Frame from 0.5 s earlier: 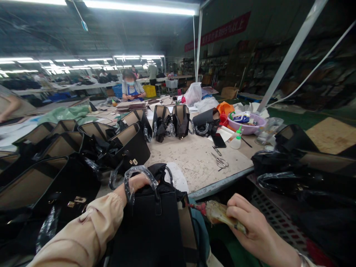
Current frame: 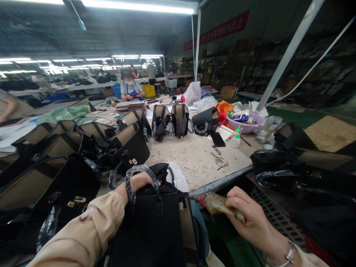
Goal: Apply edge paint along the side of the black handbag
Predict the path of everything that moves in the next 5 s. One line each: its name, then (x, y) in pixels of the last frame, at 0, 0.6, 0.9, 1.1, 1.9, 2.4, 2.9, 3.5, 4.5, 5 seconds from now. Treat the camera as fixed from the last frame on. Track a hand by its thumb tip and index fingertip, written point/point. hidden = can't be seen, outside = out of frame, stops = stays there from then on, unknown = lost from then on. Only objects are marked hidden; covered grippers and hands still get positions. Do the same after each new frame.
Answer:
black handbag with plastic-wrapped handles: (155, 226) (153, 226) (152, 226) (153, 227) (154, 229) (153, 232) (153, 233) (153, 234) (152, 237) (159, 220)
edge paint squeeze bottle with red nozzle: (219, 205) (223, 217) (221, 210) (224, 224) (226, 242) (229, 234) (227, 230) (228, 232) outside (231, 256)
left hand: (160, 184)/(163, 180) (161, 184)/(162, 181) (161, 185)/(162, 182) (162, 185)/(164, 180) (164, 184)/(165, 181) (164, 185)/(165, 183) (167, 186)/(166, 184) stops
right hand: (229, 210)/(228, 211) (232, 221)/(233, 224) (228, 214)/(230, 217) (233, 226)/(235, 231) (239, 242)/(242, 254) (241, 238)/(241, 248) (240, 236)/(238, 242) (240, 239)/(239, 246) outside unknown

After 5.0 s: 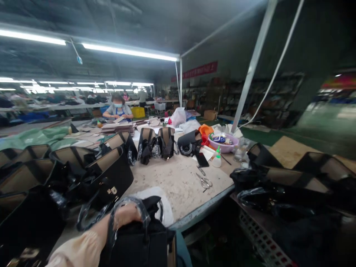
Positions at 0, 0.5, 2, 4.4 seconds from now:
black handbag with plastic-wrapped handles: (136, 264) (145, 241) outside outside

